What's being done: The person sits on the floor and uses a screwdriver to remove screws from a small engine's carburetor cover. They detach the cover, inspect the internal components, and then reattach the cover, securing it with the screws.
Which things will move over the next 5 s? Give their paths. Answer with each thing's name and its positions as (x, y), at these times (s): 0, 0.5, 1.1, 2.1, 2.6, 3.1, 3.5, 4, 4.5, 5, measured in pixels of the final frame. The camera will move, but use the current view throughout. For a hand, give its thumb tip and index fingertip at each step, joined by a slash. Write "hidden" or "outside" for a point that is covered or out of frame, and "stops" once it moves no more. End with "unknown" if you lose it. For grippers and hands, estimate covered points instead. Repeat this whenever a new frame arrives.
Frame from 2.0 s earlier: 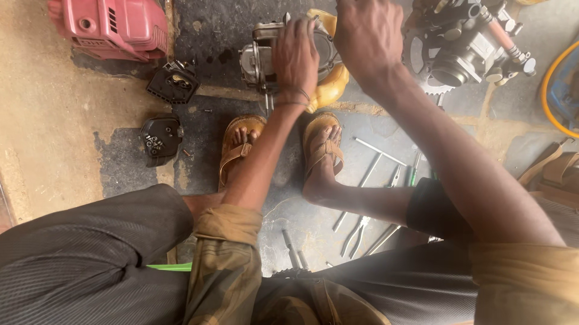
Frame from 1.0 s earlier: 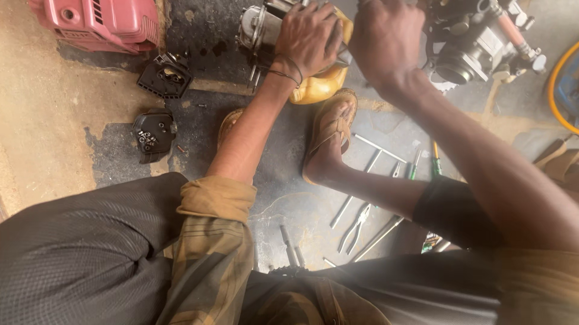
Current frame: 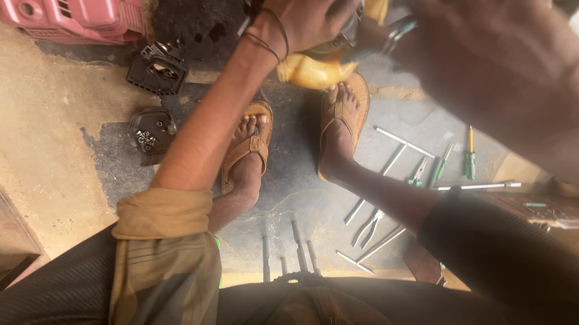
small engine with yellow fuel tank: hidden hidden (292, 23) (267, 10) (264, 8) outside (264, 11) outside stops
teal T-handle screwdriver: (385, 41) (380, 34) outside outside outside outside outside outside outside outside
right hand: (417, 66)/(405, 45) (393, 72)/(352, 38) (342, 21)/outside outside outside unknown

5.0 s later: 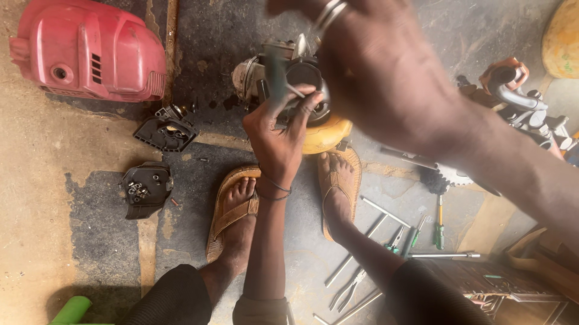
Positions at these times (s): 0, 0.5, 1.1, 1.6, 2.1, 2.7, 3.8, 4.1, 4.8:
small engine with yellow fuel tank: (294, 93) (305, 92) (306, 95) (320, 97) (328, 101) (327, 102) (326, 105) (331, 106) (342, 109)
teal T-handle screwdriver: (277, 79) (296, 44) (321, 47) (377, 114) (379, 150) (389, 153) (397, 145) (395, 145) (391, 164)
left hand: (315, 98)/(311, 88) (321, 89)/(317, 73) (329, 93)/(327, 76) (345, 131)/(351, 126) (357, 157)/(359, 149) (356, 159)/(358, 152) (362, 155)/(363, 145) (360, 158)/(362, 145) (358, 170)/(363, 162)
right hand: (333, 45)/(286, 17) (381, 85)/(350, 29) (354, 134)/(353, 83) (362, 155)/(366, 114) (369, 150)/(361, 136) (368, 158)/(363, 145) (375, 163)/(368, 120) (398, 184)/(383, 133) (406, 188)/(408, 183)

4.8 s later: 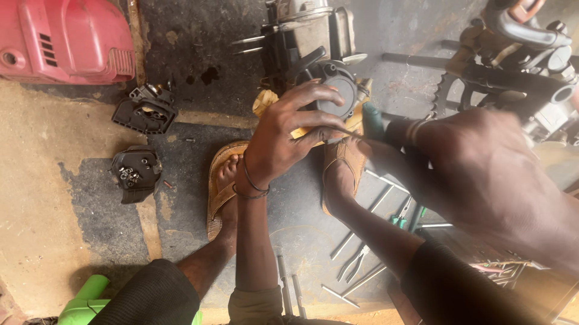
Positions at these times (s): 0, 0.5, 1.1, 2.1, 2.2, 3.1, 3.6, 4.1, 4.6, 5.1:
small engine with yellow fuel tank: (313, 69) (315, 67) (319, 69) (321, 69) (319, 67) (320, 67) (324, 67) (335, 88) (340, 103) (339, 103)
teal T-handle screwdriver: (373, 126) (375, 149) (395, 151) (401, 144) (405, 140) (398, 155) (395, 139) (404, 150) (401, 149) (405, 166)
left hand: (340, 137)/(345, 127) (340, 139)/(348, 125) (335, 132)/(348, 122) (339, 123)/(352, 114) (340, 122)/(352, 115) (341, 125)/(351, 118) (343, 126)/(351, 117) (348, 122)/(357, 117) (354, 128)/(359, 117) (357, 130)/(361, 119)
right hand: (386, 152)/(392, 146) (405, 169)/(411, 162) (412, 156)/(392, 145) (329, 138)/(331, 122) (323, 139)/(330, 124) (322, 143)/(330, 123) (322, 142)/(336, 121) (327, 144)/(340, 124) (329, 140)/(337, 124) (328, 145)/(345, 128)

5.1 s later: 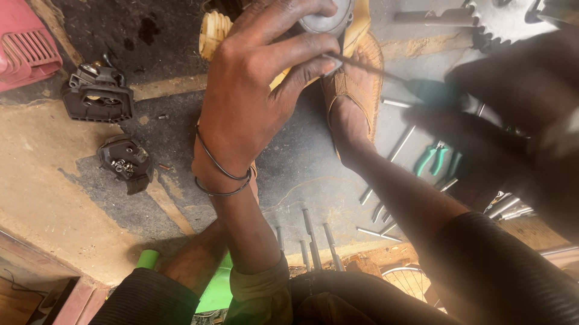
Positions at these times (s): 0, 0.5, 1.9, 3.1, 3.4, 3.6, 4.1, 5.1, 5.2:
small engine with yellow fuel tank: (289, 27) (284, 21) outside outside outside outside outside outside outside
teal T-handle screwdriver: (430, 92) (421, 90) (400, 82) (280, 115) (299, 130) (299, 121) (291, 156) (390, 59) (421, 3)
left hand: (331, 63)/(331, 44) (325, 66)/(332, 51) (302, 70)/(323, 51) (299, 58)/(347, 23) (301, 83)/(329, 36) (293, 76)/(334, 36) (284, 93)/(327, 40) (285, 48)/outside (295, 40)/outside
right hand: (329, 85)/(347, 55) (331, 89)/(344, 59) (404, 73)/(374, 32) (310, 146)/(289, 131) (317, 203)/(315, 190) (308, 209)/(316, 200) (321, 187)/(273, 195) (437, 89)/(392, 86) (456, 31)/(403, 38)

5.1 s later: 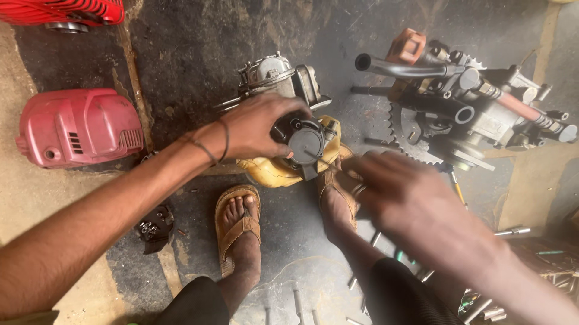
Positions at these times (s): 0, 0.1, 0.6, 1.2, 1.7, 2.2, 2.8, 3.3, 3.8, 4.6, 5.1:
small engine with yellow fuel tank: (289, 119) (290, 116) (289, 118) (288, 118) (287, 116) (287, 117) (292, 111) (291, 113) (289, 107) (275, 95) (278, 87)
teal T-handle screwdriver: (344, 173) (355, 153) (345, 145) (353, 127) (347, 130) (356, 132) (350, 151) (368, 140) (338, 140) (357, 121) (329, 81)
left hand: (292, 158)/(310, 116) (299, 154)/(309, 119) (303, 148)/(309, 120) (303, 149)/(307, 122) (303, 148)/(307, 121) (304, 148)/(308, 121) (312, 143)/(312, 119) (310, 142)/(313, 119) (307, 135)/(311, 110) (288, 130)/(286, 107) unknown
right hand: (366, 190)/(345, 186) (371, 166)/(349, 165) (364, 154)/(340, 144) (356, 129)/(356, 121) (350, 133)/(350, 115) (352, 130)/(360, 112) (365, 144)/(370, 116) (376, 134)/(379, 98) (346, 149)/(347, 115) (338, 152)/(346, 105) (332, 123)/(333, 80)

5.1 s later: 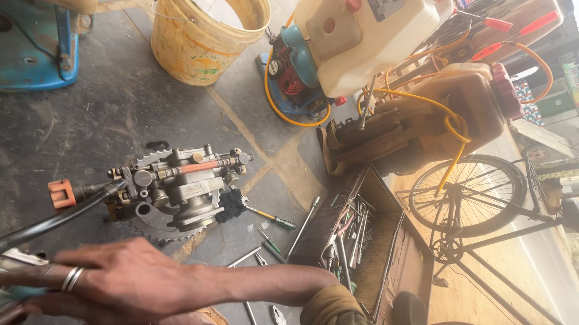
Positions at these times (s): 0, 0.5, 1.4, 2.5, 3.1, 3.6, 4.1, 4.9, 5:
small engine with yellow fuel tank: (22, 302) (22, 292) outside outside outside outside outside outside outside
teal T-handle screwdriver: (23, 294) (53, 297) outside outside outside outside hidden hidden hidden
right hand: (63, 320)/(33, 285) outside/(42, 320) outside outside outside outside outside outside outside

